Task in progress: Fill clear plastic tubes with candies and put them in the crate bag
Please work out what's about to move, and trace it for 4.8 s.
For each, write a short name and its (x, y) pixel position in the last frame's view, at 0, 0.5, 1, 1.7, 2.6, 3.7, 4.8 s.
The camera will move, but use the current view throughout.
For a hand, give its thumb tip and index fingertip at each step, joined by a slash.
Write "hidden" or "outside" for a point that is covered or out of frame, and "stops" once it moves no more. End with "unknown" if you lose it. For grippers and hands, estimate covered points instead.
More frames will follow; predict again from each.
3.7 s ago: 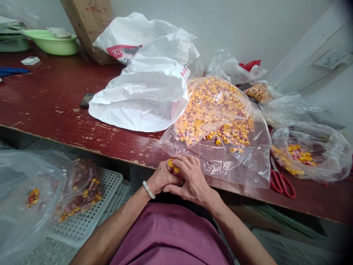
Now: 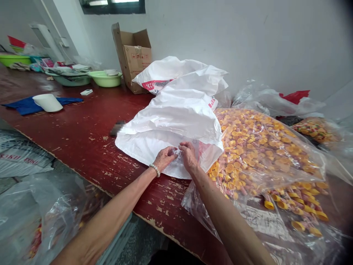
bunch of clear plastic tubes: (175, 152) (170, 159) (165, 161) (158, 188) hidden (208, 245) (204, 237)
red candy with yellow cap: hidden hidden hidden hidden hidden (270, 239) (213, 239)
left hand: (177, 154)/(176, 149) (174, 164)/(170, 149) (164, 165)/(165, 157) (162, 179)/(160, 180) (195, 231)/(195, 215) outside/(220, 234) (225, 264)/(212, 223)

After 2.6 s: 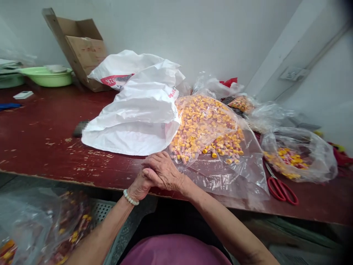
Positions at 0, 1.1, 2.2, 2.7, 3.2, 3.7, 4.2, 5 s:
bunch of clear plastic tubes: hidden (170, 181) (168, 179) (169, 180) (170, 181) (178, 188) (181, 192) (187, 189)
red candy with yellow cap: hidden (204, 166) (174, 178) (175, 180) (176, 180) (184, 189) (187, 194) (185, 193)
red candy with yellow cap: hidden hidden hidden hidden (207, 154) (183, 179) (185, 184) (182, 183)
left hand: (161, 178)/(161, 170) (182, 189)/(177, 174) (181, 187)/(174, 172) (179, 188)/(174, 173) (181, 190)/(175, 174) (184, 198)/(184, 183) (186, 204)/(188, 191) (184, 202)/(189, 191)
right hand: (142, 173)/(140, 165) (207, 167)/(203, 161) (204, 164)/(198, 162) (197, 154)/(196, 149) (202, 157)/(202, 155) (190, 178)/(188, 177) (200, 160)/(195, 161) (192, 184)/(186, 176)

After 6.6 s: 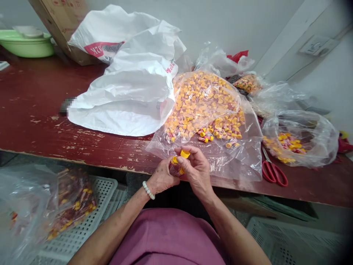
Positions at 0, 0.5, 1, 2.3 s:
bunch of clear plastic tubes: (176, 166) (162, 169) (148, 171) hidden
left hand: (179, 180)/(181, 168) (175, 182)/(177, 178) unknown
right hand: (180, 158)/(182, 149) (175, 147)/(177, 132) (147, 198)/(148, 161) (145, 155)/(139, 147)

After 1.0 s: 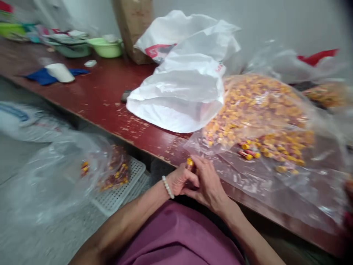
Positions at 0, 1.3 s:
right hand: (184, 192)/(193, 159) (188, 151)/(184, 142)

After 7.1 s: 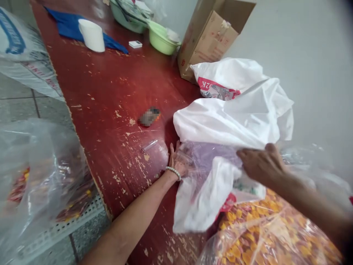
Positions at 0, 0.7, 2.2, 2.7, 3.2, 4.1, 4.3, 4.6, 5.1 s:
white woven sack: (232, 140) (235, 152) (235, 162) stops
bunch of clear plastic tubes: hidden hidden hidden hidden hidden (169, 217) (168, 224) (174, 228) (169, 243)
single clear plastic tube: hidden (150, 145) (150, 145) (150, 145) (158, 166) hidden hidden hidden hidden
single clear plastic tube: (150, 145) (150, 145) hidden (147, 181) hidden hidden hidden hidden hidden
left hand: (195, 166)/(192, 152) (187, 161)/(187, 155) (147, 182)/(153, 165) (148, 179)/(146, 167) (170, 233)/(171, 219) (178, 229)/(175, 205) (179, 234)/(177, 212) (181, 235)/(179, 215) (174, 261)/(181, 228)
right hand: (246, 159)/(240, 159) (192, 199)/(188, 176) unknown

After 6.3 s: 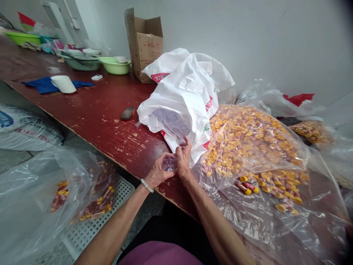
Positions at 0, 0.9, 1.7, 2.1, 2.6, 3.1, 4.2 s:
bunch of clear plastic tubes: (169, 163) (194, 190) (210, 201) (208, 200) (204, 194) (213, 205) (205, 196)
red candy with yellow cap: hidden (245, 187) (236, 211) (222, 204) (214, 196) hidden (216, 197)
red candy with yellow cap: hidden hidden hidden hidden hidden (241, 216) (211, 196)
left hand: (178, 172)/(174, 159) (205, 202)/(200, 184) (212, 212)/(218, 199) (217, 218)/(214, 199) (216, 212)/(207, 191) (217, 216)/(220, 202) (212, 210)/(208, 192)

